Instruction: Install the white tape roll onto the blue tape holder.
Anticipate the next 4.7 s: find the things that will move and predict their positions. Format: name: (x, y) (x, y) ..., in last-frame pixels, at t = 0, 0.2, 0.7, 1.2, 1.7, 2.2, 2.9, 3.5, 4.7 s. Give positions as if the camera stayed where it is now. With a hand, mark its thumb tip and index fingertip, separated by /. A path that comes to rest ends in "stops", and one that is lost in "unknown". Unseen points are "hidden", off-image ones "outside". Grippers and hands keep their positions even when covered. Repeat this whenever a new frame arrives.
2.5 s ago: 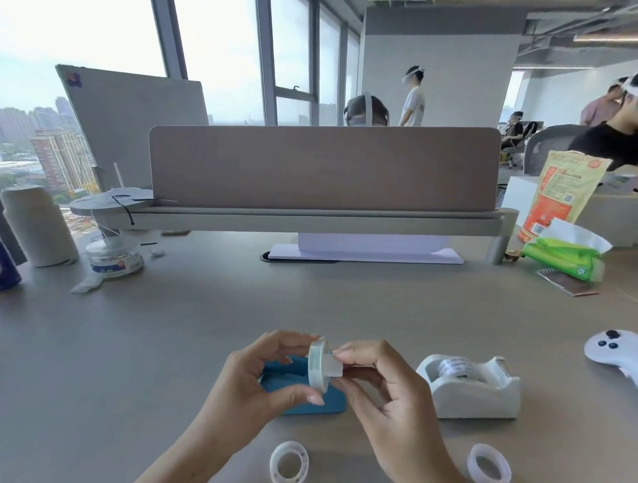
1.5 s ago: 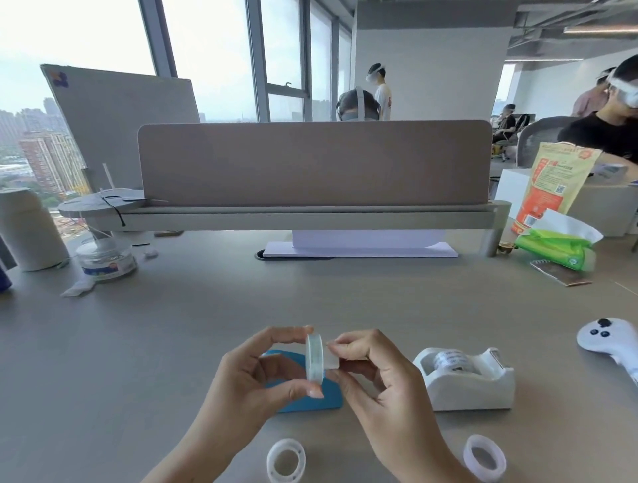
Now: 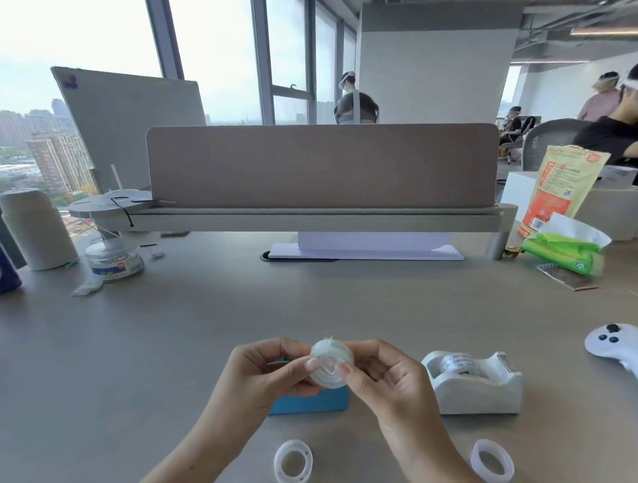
white tape roll: (331, 362) (334, 364) (336, 366) (334, 363) (333, 366) (328, 360) (284, 354) (286, 352) (287, 364)
small translucent plastic spindle: (329, 367) (332, 369) (333, 371) (332, 369) (330, 371) (325, 363) (283, 359) (285, 358) hidden
left hand: (319, 363)/(322, 363) (321, 364)/(326, 364) (323, 364)/(326, 356) (322, 372)/(323, 354) (325, 376)/(323, 359) (314, 355)/(321, 348) (276, 358)/(278, 343) (274, 359)/(278, 342) (279, 393)/(282, 351)
right hand: (335, 368)/(331, 351) (330, 373)/(334, 358) (329, 367)/(343, 349) (332, 374)/(346, 346) (330, 379)/(346, 337) (325, 359)/(323, 334) (284, 354)/(302, 350) (293, 358)/(302, 352) (303, 377)/(298, 364)

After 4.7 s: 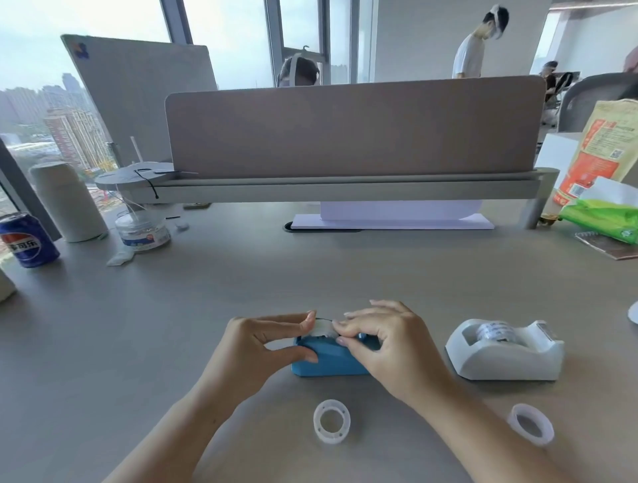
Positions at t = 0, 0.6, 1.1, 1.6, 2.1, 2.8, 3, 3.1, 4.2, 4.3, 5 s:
right hand: (338, 342)/(332, 330) (332, 333)/(330, 321) (331, 326)/(335, 332) (328, 320)/(335, 324) (339, 310)/(342, 328) (329, 316)/(336, 326) (331, 316)/(336, 324) (334, 318)/(340, 328) (356, 314)/(355, 326) (367, 315)/(364, 324) (383, 319)/(386, 339)

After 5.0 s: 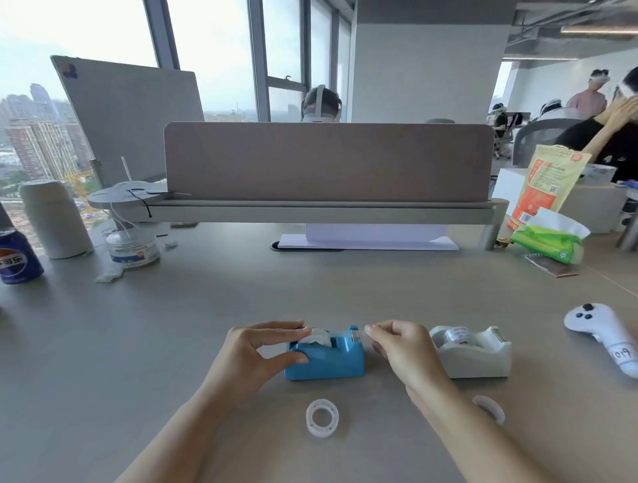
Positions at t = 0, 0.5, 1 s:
right hand: (365, 327)/(368, 345) (367, 337)/(365, 338) (377, 352)/(352, 335)

